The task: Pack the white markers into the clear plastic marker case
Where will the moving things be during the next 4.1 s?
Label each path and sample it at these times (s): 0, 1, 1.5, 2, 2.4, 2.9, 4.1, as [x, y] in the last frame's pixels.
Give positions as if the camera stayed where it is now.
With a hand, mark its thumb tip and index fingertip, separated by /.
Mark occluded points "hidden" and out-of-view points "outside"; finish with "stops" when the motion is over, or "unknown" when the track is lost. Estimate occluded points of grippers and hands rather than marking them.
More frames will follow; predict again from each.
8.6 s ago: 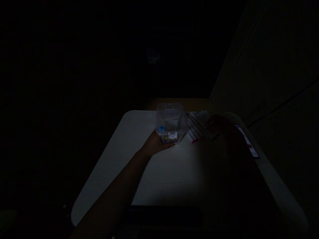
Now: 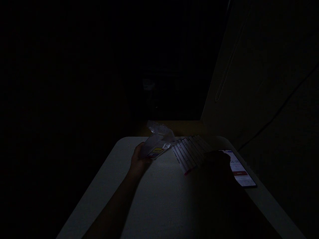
white marker: hidden hidden hidden [202, 151] [209, 157] [210, 163] [211, 166]

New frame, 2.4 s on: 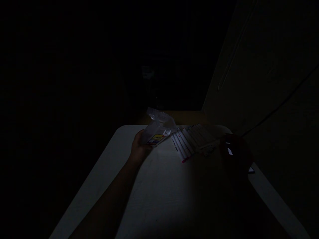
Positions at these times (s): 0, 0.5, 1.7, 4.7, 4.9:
white marker: [210, 145] [211, 150] [211, 153] [198, 140] [198, 141]
right hand: [222, 140]/[223, 136] [222, 142]/[223, 138] [221, 147]/[219, 143] [220, 145]/[218, 143] [222, 145]/[223, 142]

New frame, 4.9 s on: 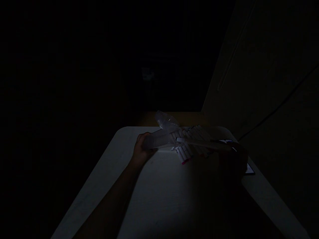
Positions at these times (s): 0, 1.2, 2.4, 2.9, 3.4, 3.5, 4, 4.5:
white marker: [198, 143] [196, 145] [197, 146] [193, 146] [187, 146] [187, 146] stops
right hand: [221, 146]/[222, 144] [217, 149]/[219, 142] [212, 149]/[212, 142] [211, 148]/[208, 142] [206, 149]/[202, 143] stops

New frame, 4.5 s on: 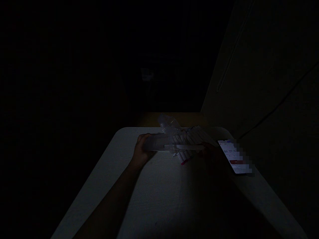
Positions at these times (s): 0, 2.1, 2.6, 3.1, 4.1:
white marker: [183, 147] [167, 147] stops
right hand: [203, 148]/[200, 144] [197, 154]/[199, 146] stops

